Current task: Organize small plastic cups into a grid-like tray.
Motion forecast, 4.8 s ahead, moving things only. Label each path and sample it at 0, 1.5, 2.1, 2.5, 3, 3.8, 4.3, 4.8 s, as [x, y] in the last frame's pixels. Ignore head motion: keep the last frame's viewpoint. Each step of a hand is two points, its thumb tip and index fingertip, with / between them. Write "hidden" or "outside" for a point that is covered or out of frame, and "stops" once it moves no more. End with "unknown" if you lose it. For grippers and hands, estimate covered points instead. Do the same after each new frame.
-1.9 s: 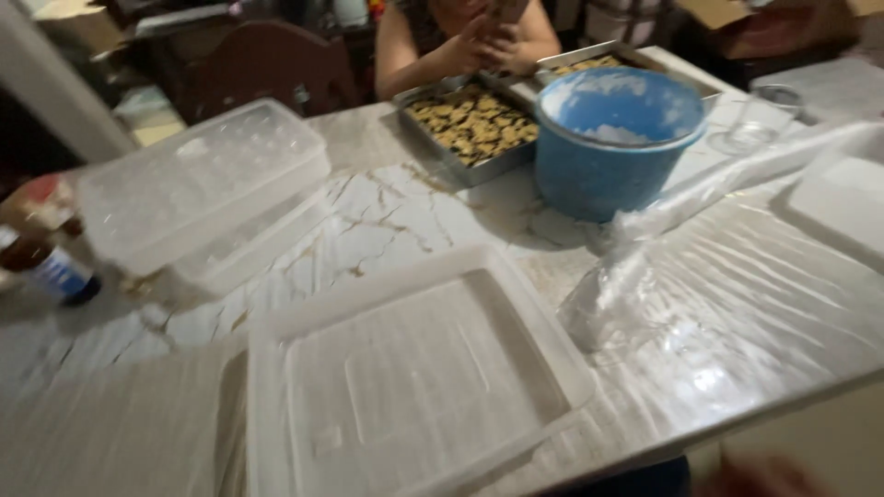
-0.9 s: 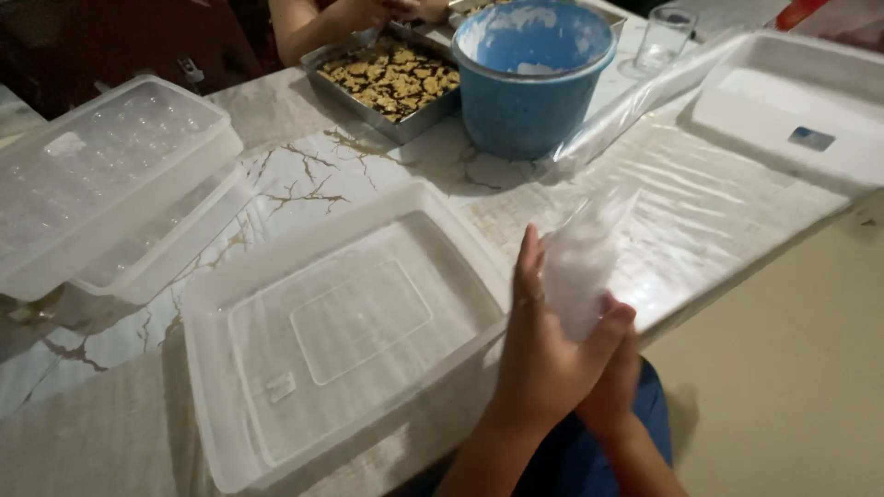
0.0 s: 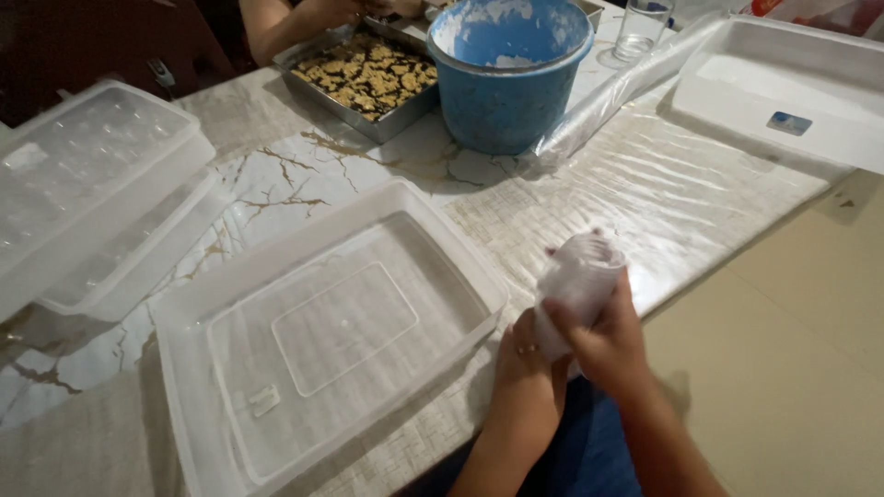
plastic sleeve of small cups: [577, 293] [556, 350] [556, 354] [535, 374] [489, 444] hidden hidden hidden
short stack of clear cups: hidden hidden hidden [540, 330] [469, 245] [370, 199] [361, 178] [387, 240]
left hand: [569, 360]/[525, 307] [579, 356]/[538, 308] [579, 355]/[538, 317] [570, 380]/[509, 313] [493, 471]/[478, 411] unknown
right hand: [550, 308]/[592, 242] [565, 341]/[506, 289] [580, 325]/[534, 316] [570, 338]/[505, 329] [493, 278]/[436, 233] [390, 209]/[364, 192] [374, 192]/[353, 171] [408, 258]/[377, 233]

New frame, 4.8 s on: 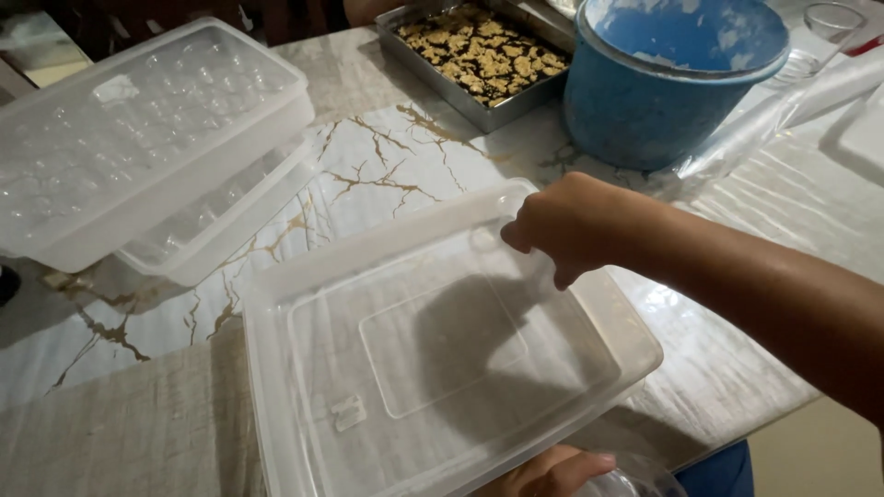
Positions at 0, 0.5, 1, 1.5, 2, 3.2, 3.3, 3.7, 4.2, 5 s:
short stack of clear cups: [539, 258] [542, 241] [539, 233] [562, 206] [561, 270] [587, 289] [585, 297] [582, 299] [588, 286] [605, 323]
right hand: [564, 285]/[525, 247] [566, 256]/[524, 220] [558, 249]/[517, 205] [579, 232]/[546, 187] [585, 296]/[545, 255] [604, 323]/[559, 276] [608, 336]/[559, 286] [607, 329]/[563, 279] [607, 312]/[564, 258] [626, 366]/[584, 306]

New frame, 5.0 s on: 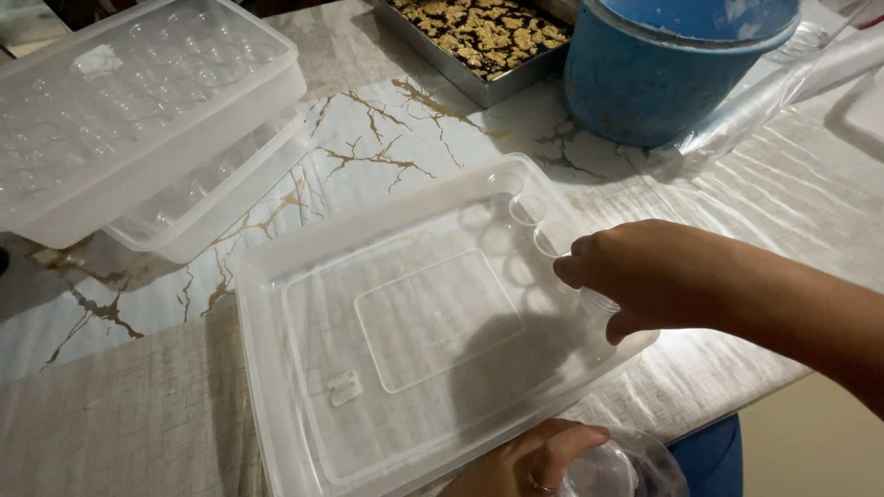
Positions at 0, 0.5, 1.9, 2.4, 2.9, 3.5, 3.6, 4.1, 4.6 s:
short stack of clear cups: [595, 302] [599, 300] [605, 302] [620, 283] [511, 191] [488, 182] [486, 185] [475, 198] [473, 199]
right hand: [616, 345]/[573, 285] [616, 347]/[575, 289] [631, 327]/[591, 280] [642, 311]/[586, 260] [517, 223]/[491, 171] [494, 206]/[471, 166] [494, 207]/[471, 168] [485, 218]/[457, 187] [490, 217]/[449, 190]

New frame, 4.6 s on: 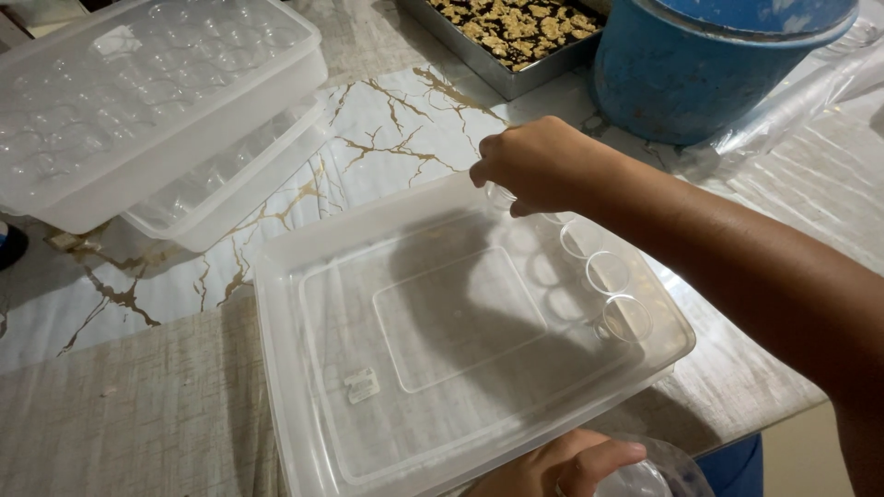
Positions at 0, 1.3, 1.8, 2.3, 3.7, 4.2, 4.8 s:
short stack of clear cups: [501, 195] [521, 228] [523, 214] [550, 229] [547, 269] [542, 264] [547, 249]
right hand: [518, 214]/[476, 184] [545, 264]/[499, 214] [538, 251]/[499, 198] [540, 279]/[507, 201] [568, 311]/[515, 250] [553, 297]/[519, 249] [549, 276]/[521, 230]

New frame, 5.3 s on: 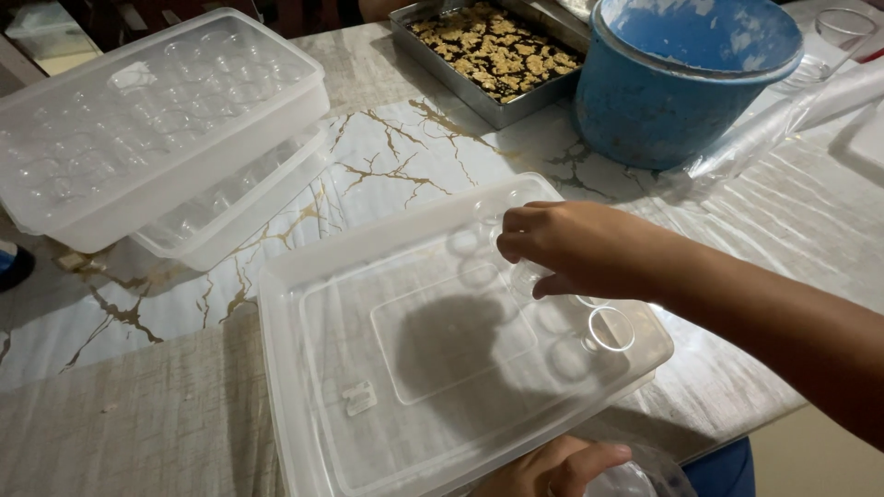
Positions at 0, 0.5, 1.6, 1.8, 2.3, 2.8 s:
short stack of clear cups: [529, 275] [521, 279] [559, 280] [555, 305] [549, 308] [548, 308]
left hand: outside/[603, 451] outside/[604, 452] [605, 483]/[611, 449] [602, 480]/[613, 448] [602, 485]/[612, 448] [604, 477]/[610, 448]
right hand: [535, 304]/[507, 259] [533, 309]/[504, 265] [563, 322]/[525, 265] [563, 352]/[521, 294] [570, 352]/[513, 292] [571, 352]/[515, 294]

